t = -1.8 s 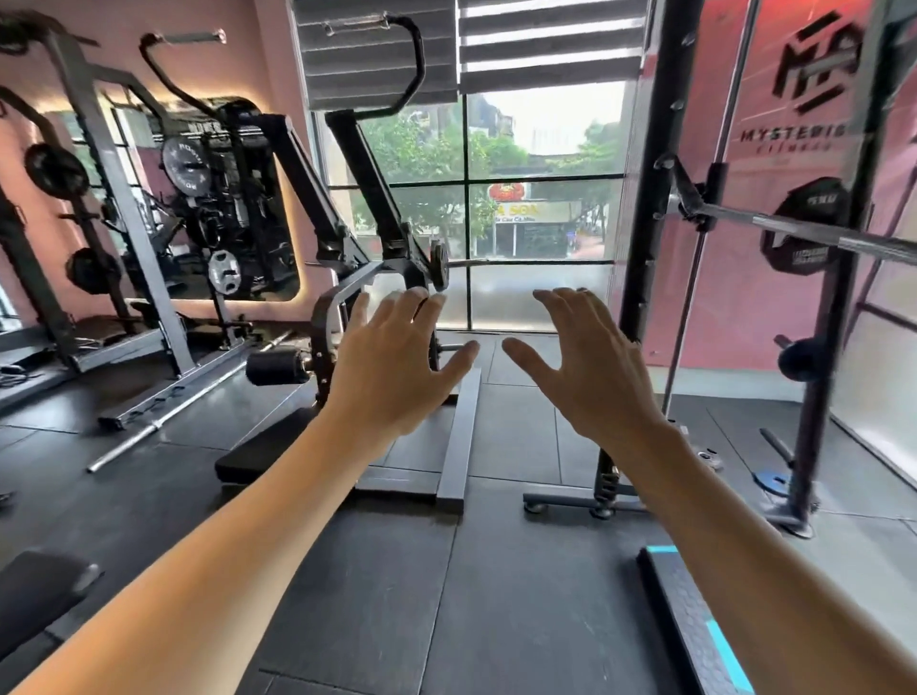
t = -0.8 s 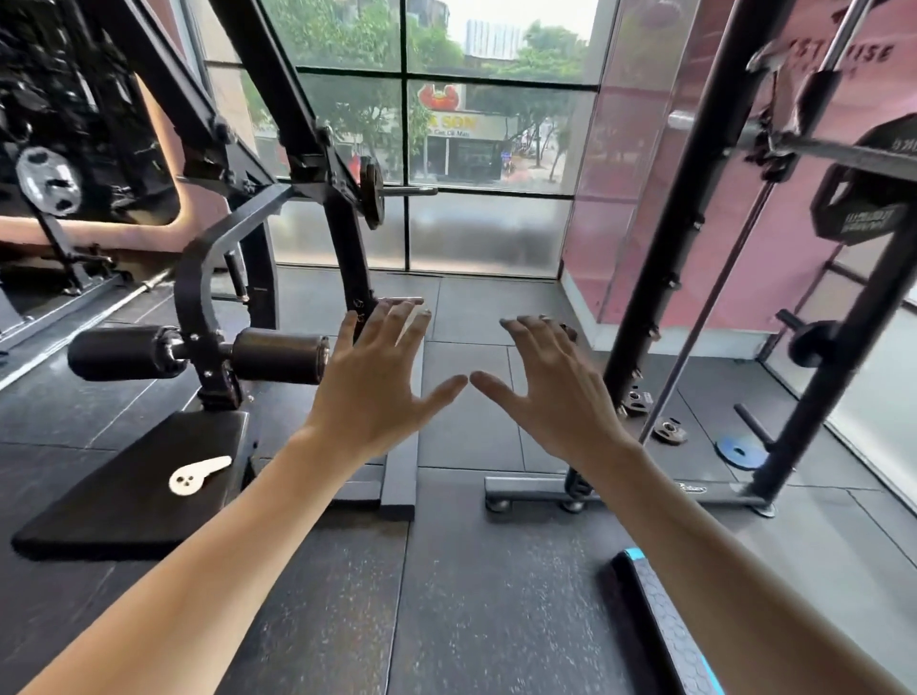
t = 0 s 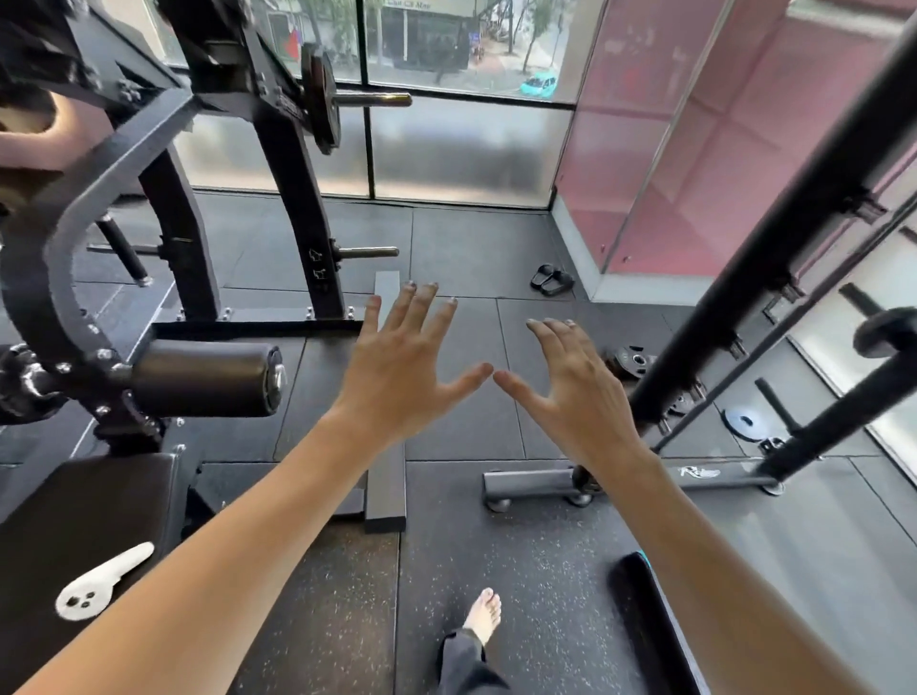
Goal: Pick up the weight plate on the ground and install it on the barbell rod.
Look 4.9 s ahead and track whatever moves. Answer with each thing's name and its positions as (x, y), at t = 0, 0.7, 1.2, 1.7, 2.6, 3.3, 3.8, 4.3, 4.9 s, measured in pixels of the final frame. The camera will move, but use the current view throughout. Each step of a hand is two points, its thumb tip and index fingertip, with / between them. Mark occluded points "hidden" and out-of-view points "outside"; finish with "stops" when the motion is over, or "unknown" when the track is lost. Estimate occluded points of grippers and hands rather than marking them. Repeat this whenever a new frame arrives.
left hand: (489, 362)/(448, 294) (547, 227)/(522, 187) (530, 166)/(514, 143) (547, 123)/(537, 106) (625, 111)/(628, 101) (696, 161)/(708, 160) (701, 252)/(704, 255) (642, 345)/(648, 340) (641, 351)/(656, 342)
right hand: (501, 370)/(534, 320) (557, 225)/(571, 210) (544, 163)/(560, 157) (550, 127)/(566, 122) (633, 119)/(654, 126) (704, 175)/(725, 194) (706, 264)/(720, 281) (648, 354)/(662, 369) (642, 357)/(666, 368)

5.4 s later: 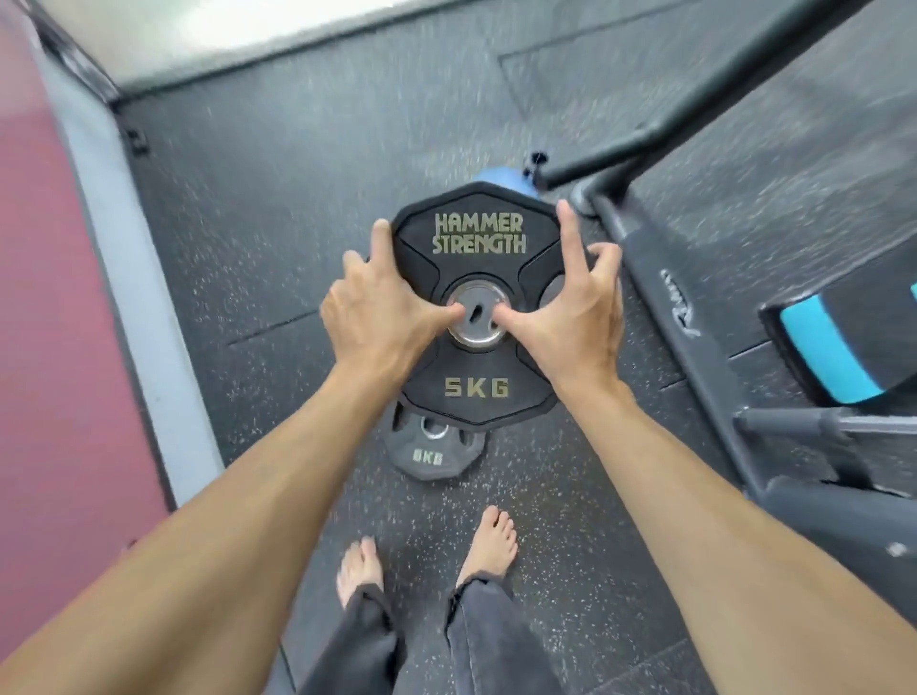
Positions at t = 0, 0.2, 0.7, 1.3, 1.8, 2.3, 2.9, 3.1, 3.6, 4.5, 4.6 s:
black 5 kg weight plate: (477, 311) (553, 162) hidden hidden hidden hidden hidden hidden hidden hidden hidden
left hand: (463, 305)/(380, 227) (553, 116)/outside unknown
right hand: (495, 309)/(565, 205) (614, 127)/outside unknown

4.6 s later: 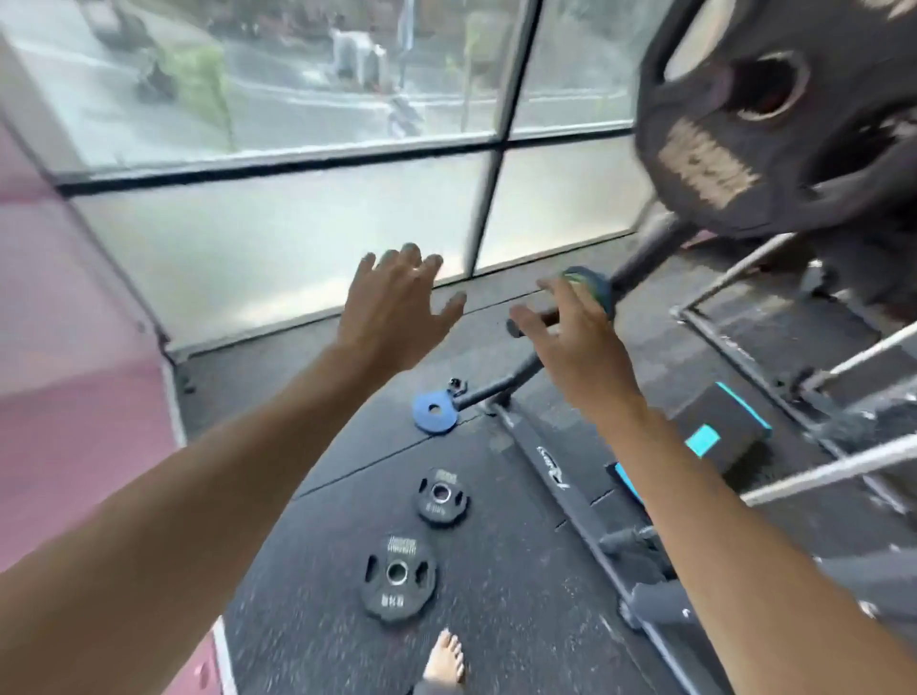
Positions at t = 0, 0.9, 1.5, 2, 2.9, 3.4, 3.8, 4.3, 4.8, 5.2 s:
black 5 kg weight plate: (397, 575) (397, 575) (398, 566) (397, 548) (576, 413) hidden hidden hidden hidden hidden
left hand: (463, 290)/(432, 270) (375, 555)/(361, 537) (392, 571)/(374, 529) (391, 548)/(366, 505) (569, 384)/(531, 181) unknown
right hand: (516, 305)/(534, 287) (403, 538)/(426, 518) (403, 567)/(433, 537) (402, 545)/(434, 508) (605, 394)/(817, 291) unknown

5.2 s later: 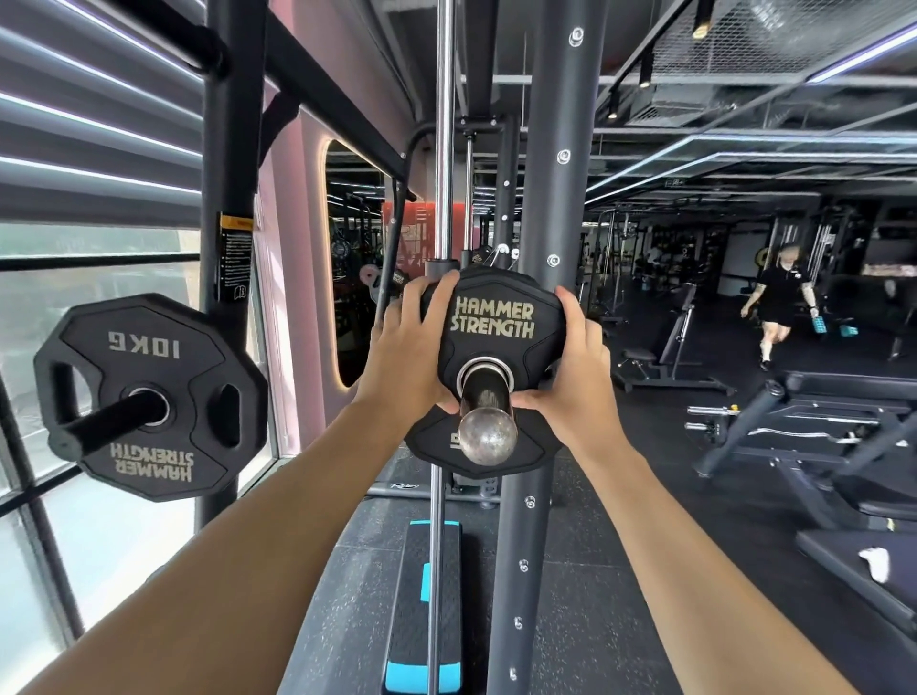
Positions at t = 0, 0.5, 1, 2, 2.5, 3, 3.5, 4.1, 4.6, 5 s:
black 5 kg weight plate: (484, 378) (486, 368) (485, 367) (486, 358) stops
left hand: (455, 417)/(451, 277) (454, 400)/(464, 274) (462, 382)/(463, 267) outside outside outside outside outside outside outside
right hand: (505, 403)/(558, 291) (503, 387)/(559, 293) (512, 382)/(557, 291) (109, 669)/(176, 570) outside outside outside outside outside outside

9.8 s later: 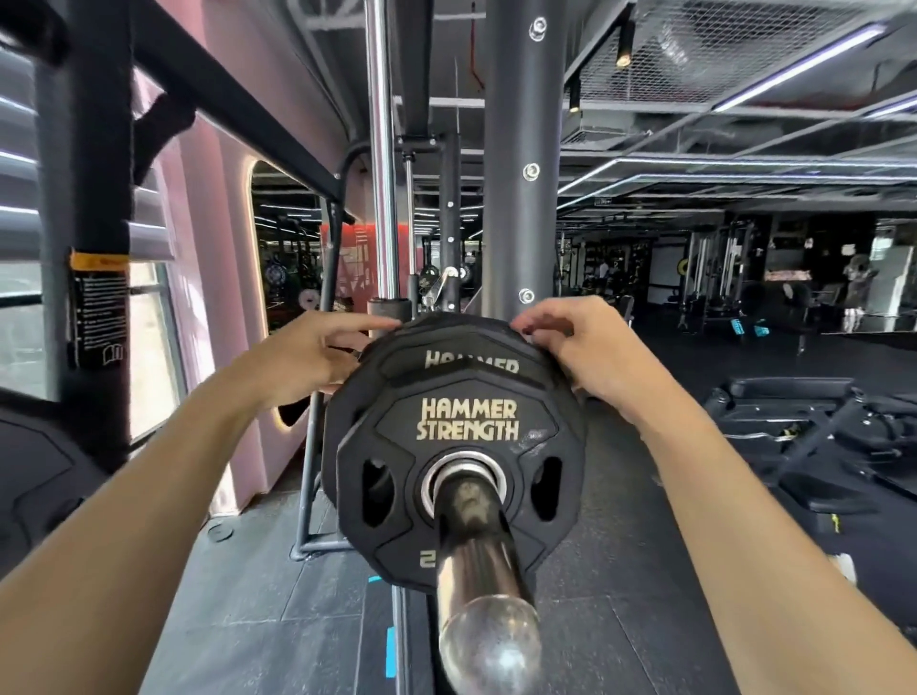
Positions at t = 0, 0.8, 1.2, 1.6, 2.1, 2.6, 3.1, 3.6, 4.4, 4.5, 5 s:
black 5 kg weight plate: (456, 416) (445, 378) hidden hidden hidden hidden hidden hidden hidden hidden hidden
black 5 kg weight plate: (458, 441) (458, 441) (458, 441) (458, 441) (459, 433) (451, 406) (451, 386) (450, 383) (452, 403) stops
left hand: (354, 380)/(399, 333) (398, 367)/(402, 317) unknown
right hand: (542, 332)/(513, 326) (480, 352)/(468, 301) unknown

